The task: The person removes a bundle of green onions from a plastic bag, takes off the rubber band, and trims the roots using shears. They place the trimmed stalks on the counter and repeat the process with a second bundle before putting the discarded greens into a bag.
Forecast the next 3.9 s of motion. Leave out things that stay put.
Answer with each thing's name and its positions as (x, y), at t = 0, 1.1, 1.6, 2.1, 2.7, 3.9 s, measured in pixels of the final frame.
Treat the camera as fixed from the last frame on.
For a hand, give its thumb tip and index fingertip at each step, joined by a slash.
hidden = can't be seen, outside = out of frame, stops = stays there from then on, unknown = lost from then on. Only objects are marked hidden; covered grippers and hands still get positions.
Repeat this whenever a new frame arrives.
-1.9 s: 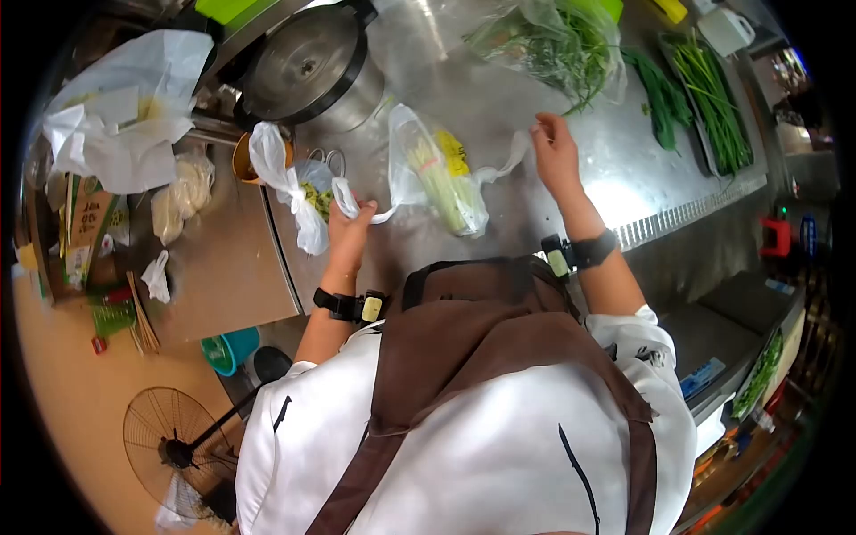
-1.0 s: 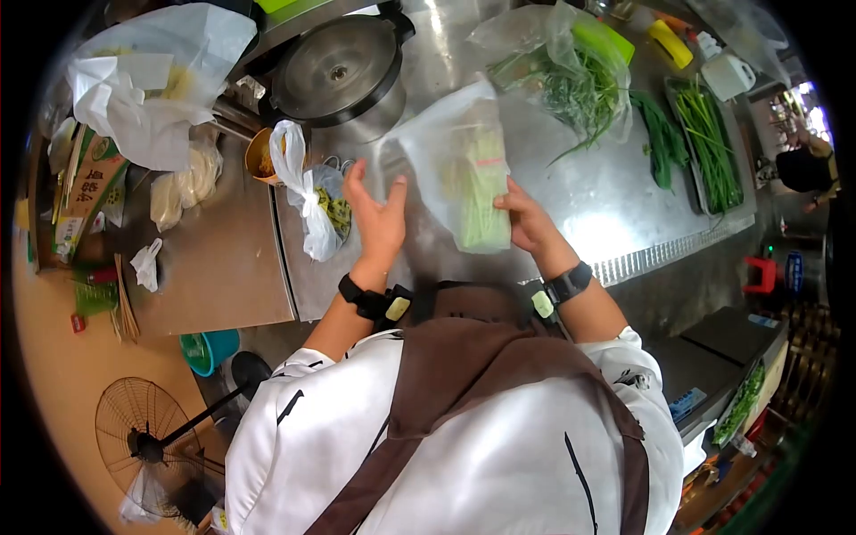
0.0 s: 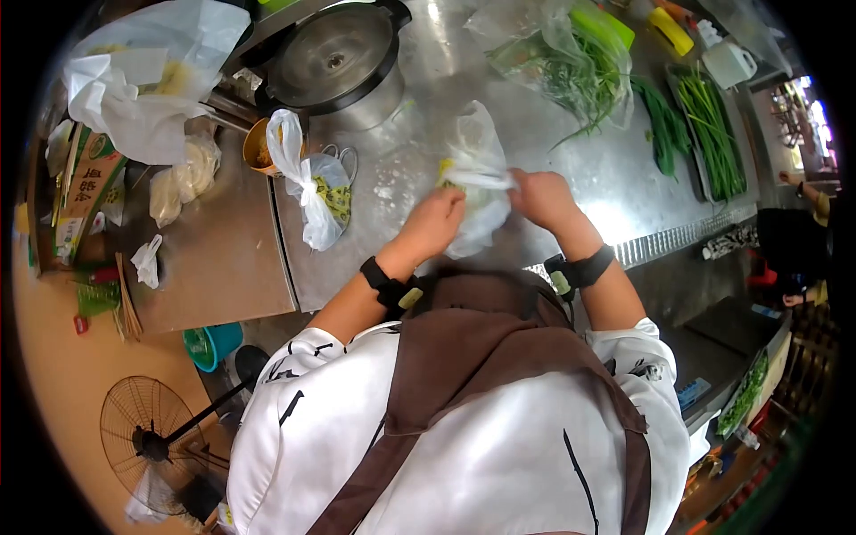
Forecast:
white plastic bag with yellow print: (475, 181) (544, 165) (520, 160) (533, 169) (527, 188) (575, 221)
bundle of pale green stalks with roots: hidden (495, 166) (483, 146) (481, 150) (485, 158) (502, 168)
red rubber band: hidden (531, 146) (531, 146) (517, 144) (506, 167) (503, 175)
left hand: (461, 205)/(461, 189) (498, 195)/(491, 128) (495, 172)/(460, 132) (496, 166)/(471, 151) (492, 188)/(481, 165) (502, 203)/(486, 176)
right hand: (518, 186)/(516, 176) (560, 170)/(562, 160) (537, 147)/(528, 116) (550, 176)/(541, 136) (556, 156)/(553, 152) (509, 190)/(514, 189)

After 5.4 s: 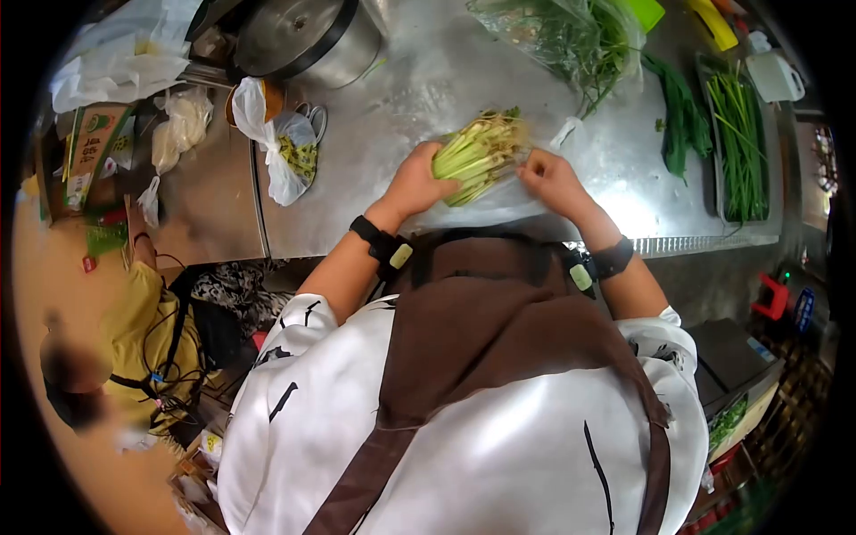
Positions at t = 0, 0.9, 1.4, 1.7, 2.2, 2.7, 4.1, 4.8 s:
bundle of pale green stalks with roots: (475, 154) (320, 114) (441, 166) (448, 177) (474, 180) (479, 183) (486, 189) (486, 189)
left hand: (455, 177)/(445, 149) (329, 114)/(341, 91) (443, 187)/(467, 166) (455, 189)/(478, 167) (479, 188)/(498, 165) (483, 194)/(498, 170) (493, 200)/(503, 175) (477, 176)/(493, 164)
right hand: (521, 163)/(534, 174) (520, 209)/(523, 199) (480, 85)/(471, 97) (489, 119)/(484, 124) (503, 139)/(504, 127) (511, 136)/(523, 125) (508, 131)/(513, 127) (515, 138)/(520, 121)

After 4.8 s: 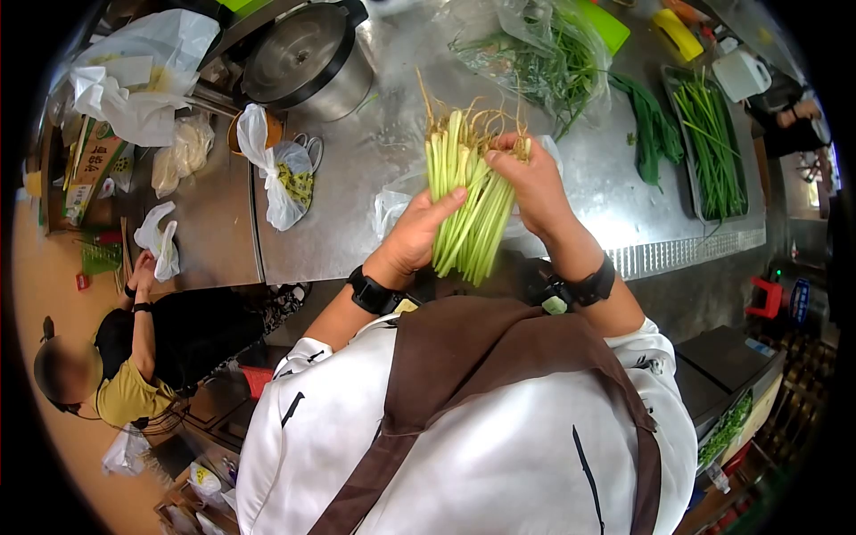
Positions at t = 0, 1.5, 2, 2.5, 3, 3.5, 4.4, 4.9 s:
bundle of pale green stalks with roots: (469, 198) (471, 195) (471, 199) (470, 199) (463, 204) (455, 217) (467, 237) (465, 261)
left hand: (461, 185)/(475, 177) (466, 189)/(473, 176) (466, 200)/(476, 190) (465, 194)/(475, 185) (459, 208)/(469, 197) (452, 222)/(468, 224) (469, 266)/(484, 242) (475, 291)/(481, 265)
right hand: (492, 149)/(496, 137) (488, 151)/(486, 139) (492, 145)/(487, 135) (474, 148)/(470, 140) (477, 147)/(475, 139) (467, 167)/(468, 162) (514, 184)/(499, 179) (520, 210)/(533, 169)

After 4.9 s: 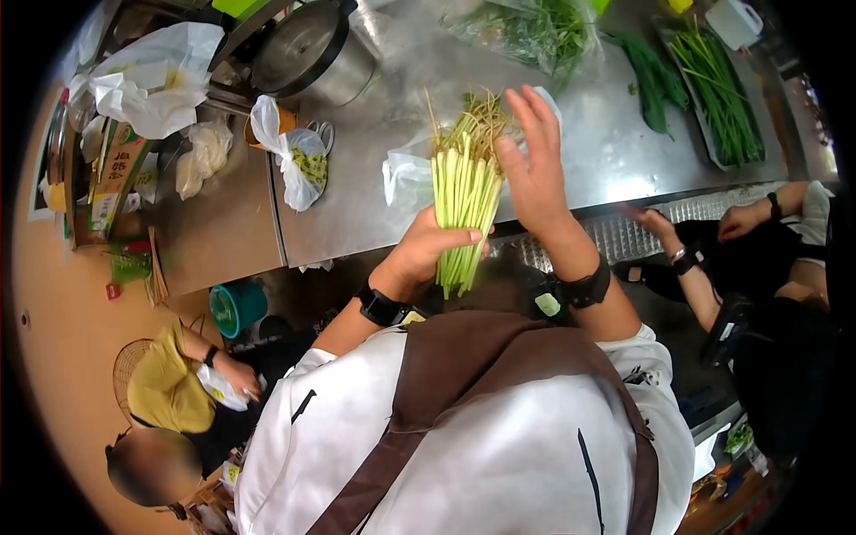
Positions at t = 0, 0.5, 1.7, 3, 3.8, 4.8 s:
bundle of pale green stalks with roots: (465, 203) (442, 180) (388, 127) (342, 106) (250, 224) (271, 179)
clear bag of green trimmings: (528, 33) (528, 33) (523, 4) (512, 46) stops
metal kitchen shears: (321, 135) (321, 135) (321, 135) (321, 135) (321, 135) (382, 128)
left hand: (477, 231)/(483, 207) (459, 204)/(465, 176) (398, 147)/(410, 132) (355, 124)/(368, 108) (263, 228)/(265, 215) (281, 185)/(286, 166)
right hand: (505, 135)/(512, 96) (461, 130)/(457, 106) (547, 60)/(552, 38) (535, 157)/(544, 143) (336, 131)/(325, 130) (398, 118)/(397, 110)

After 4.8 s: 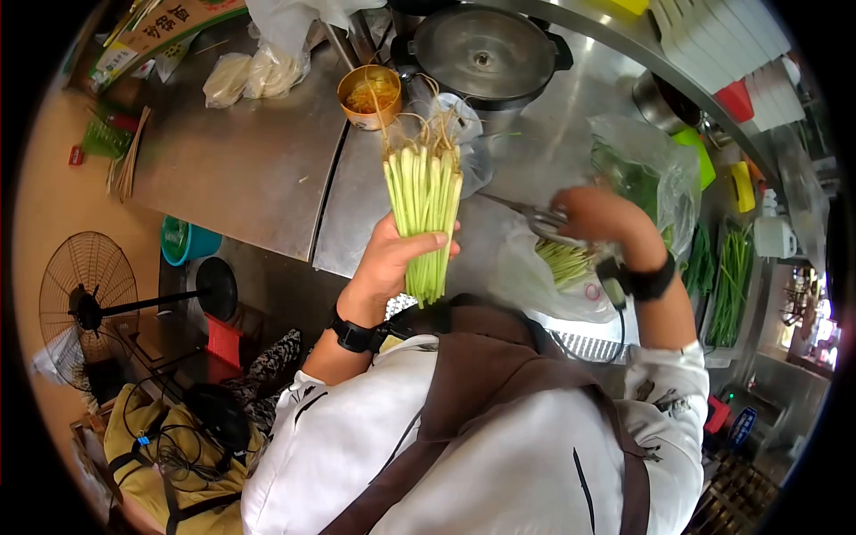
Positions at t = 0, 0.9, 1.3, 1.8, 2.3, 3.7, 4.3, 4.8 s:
bundle of pale green stalks with roots: (424, 211) (612, 268) (637, 283) (662, 294) (651, 283) (642, 296) (636, 287) (632, 286)
metal kitchen shears: (532, 214) (685, 232) (696, 240) (709, 247) (697, 238) (682, 261) (672, 255) (658, 246)
left hand: (442, 234)/(447, 208) (614, 293)/(621, 267) (641, 305)/(643, 279) (663, 319)/(663, 289) (657, 310)/(655, 283) (636, 317)/(642, 283) (622, 307)/(624, 274) (622, 308)/(623, 278)
right hand: (568, 229)/(561, 213) (652, 254)/(665, 243) (674, 259)/(676, 247) (686, 271)/(698, 255) (676, 258)/(692, 244) (672, 285)/(683, 265) (664, 285)/(678, 263) (658, 282)/(668, 261)

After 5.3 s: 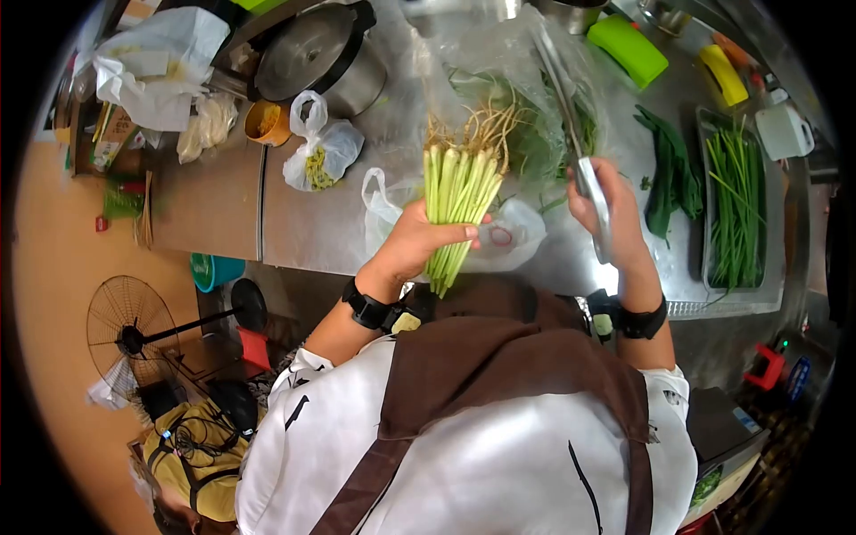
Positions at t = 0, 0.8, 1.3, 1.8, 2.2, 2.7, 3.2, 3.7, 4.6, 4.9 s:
bundle of pale green stalks with roots: (457, 201) (510, 195) (472, 168) (523, 170) (481, 157) (484, 167) (487, 170) (483, 164) (487, 166) (489, 170)
clear bag of green trimmings: (515, 107) (515, 107) (540, 113) (530, 115) (521, 124) stops
metal kitchen shears: (579, 154) (610, 133) (566, 203) (531, 232) (568, 218) (553, 213) (554, 213) (554, 209) (574, 219) (577, 221)
left hand: (475, 225)/(480, 197) (522, 225)/(531, 195) (492, 192)/(497, 173) (531, 204)/(544, 185) (490, 179)/(497, 164) (492, 188)/(501, 175) (493, 190)/(503, 178) (489, 182)/(498, 170) (490, 186)/(502, 176) (488, 194)/(499, 183)
right hand: (565, 201)/(576, 171) (565, 166)/(582, 152) (574, 229)/(582, 221) (518, 203)/(531, 195) (574, 248)/(595, 239) (555, 240)/(565, 231) (554, 232)/(563, 236) (554, 227)/(570, 246) (574, 239)/(590, 247) (581, 242)/(596, 249)

